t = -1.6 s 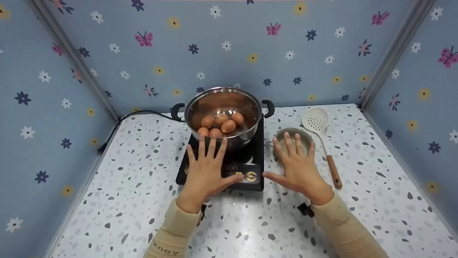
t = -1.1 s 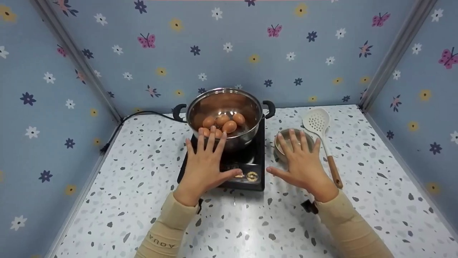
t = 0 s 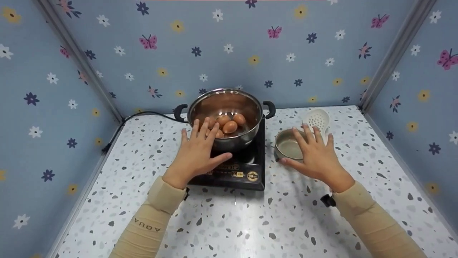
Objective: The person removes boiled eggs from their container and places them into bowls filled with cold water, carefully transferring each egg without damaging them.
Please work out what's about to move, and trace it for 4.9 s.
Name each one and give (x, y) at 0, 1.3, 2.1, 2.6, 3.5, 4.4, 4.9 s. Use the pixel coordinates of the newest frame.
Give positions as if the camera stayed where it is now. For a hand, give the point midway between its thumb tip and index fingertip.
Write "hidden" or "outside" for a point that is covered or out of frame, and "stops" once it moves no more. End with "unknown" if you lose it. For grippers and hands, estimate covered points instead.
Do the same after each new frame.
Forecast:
left hand: (219, 135) (194, 116) (184, 108) (181, 102) (175, 105) (176, 108) (176, 109)
right hand: (282, 140) (306, 138) (315, 143) (320, 147) (326, 159) (323, 168) (323, 162)

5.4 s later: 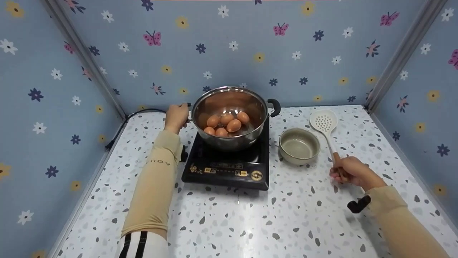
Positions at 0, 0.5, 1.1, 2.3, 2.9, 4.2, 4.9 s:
white slotted spoon with wooden handle: (329, 141) (329, 140) (326, 131) (311, 102) (303, 95) (266, 97) (262, 104)
right hand: (325, 164) (328, 157) (329, 149) (324, 125) (319, 118) (289, 110) (285, 112)

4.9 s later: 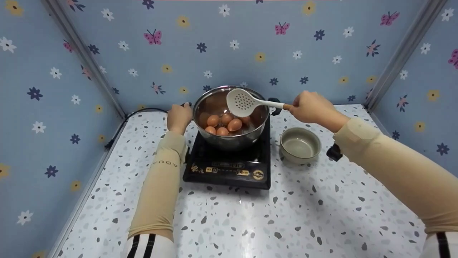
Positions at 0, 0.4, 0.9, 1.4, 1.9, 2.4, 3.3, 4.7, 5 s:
white slotted spoon with wooden handle: (264, 103) (265, 105) (265, 109) (258, 113) (255, 117) (252, 123) (250, 122) (255, 111) (258, 108)
brown boiled egg: (235, 125) (235, 125) (235, 125) (230, 131) (223, 132) (222, 131) (216, 125) (222, 104) (228, 100)
right hand: (287, 111) (287, 110) (285, 113) (277, 114) (275, 114) (269, 115) (273, 113) (280, 112) (285, 110)

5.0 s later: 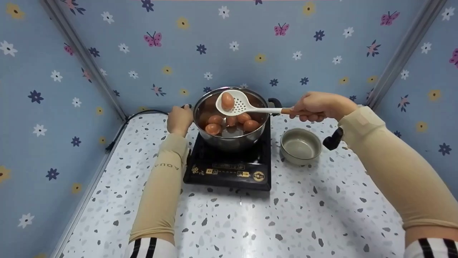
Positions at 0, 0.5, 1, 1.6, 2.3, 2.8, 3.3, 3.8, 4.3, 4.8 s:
white slotted spoon with wooden handle: (258, 110) (269, 107) (277, 104) (294, 103) (309, 103) (318, 108) (324, 117) (324, 128) (325, 139) (325, 147)
brown boiled egg: (228, 101) (238, 98) (246, 93) (264, 89) (282, 89) (302, 97) (309, 110) (310, 121) (310, 133) (298, 146)
right hand: (285, 111) (297, 110) (305, 107) (322, 108) (338, 113) (347, 118) (352, 127) (352, 137) (357, 146) (357, 152)

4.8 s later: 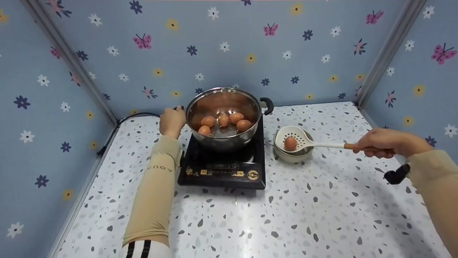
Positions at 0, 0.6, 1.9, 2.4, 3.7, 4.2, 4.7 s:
white slotted spoon with wooden handle: (316, 144) (317, 146) (321, 133) (326, 125) (312, 100) (302, 95) (287, 96)
right hand: (348, 147) (346, 147) (352, 136) (354, 134) (339, 114) (328, 110) (316, 107)

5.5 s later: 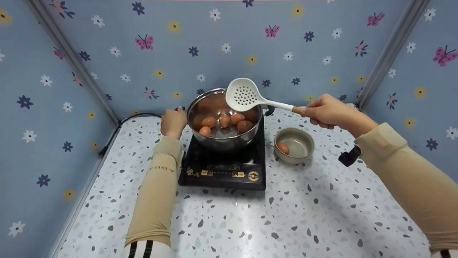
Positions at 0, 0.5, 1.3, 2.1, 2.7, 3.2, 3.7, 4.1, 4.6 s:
white slotted spoon with wooden handle: (268, 102) (260, 108) (249, 116) (245, 116) (238, 119) (235, 124) stops
right hand: (296, 112) (288, 116) (272, 120) (264, 119) (255, 119) (253, 121) (256, 121) (261, 123) (263, 122)

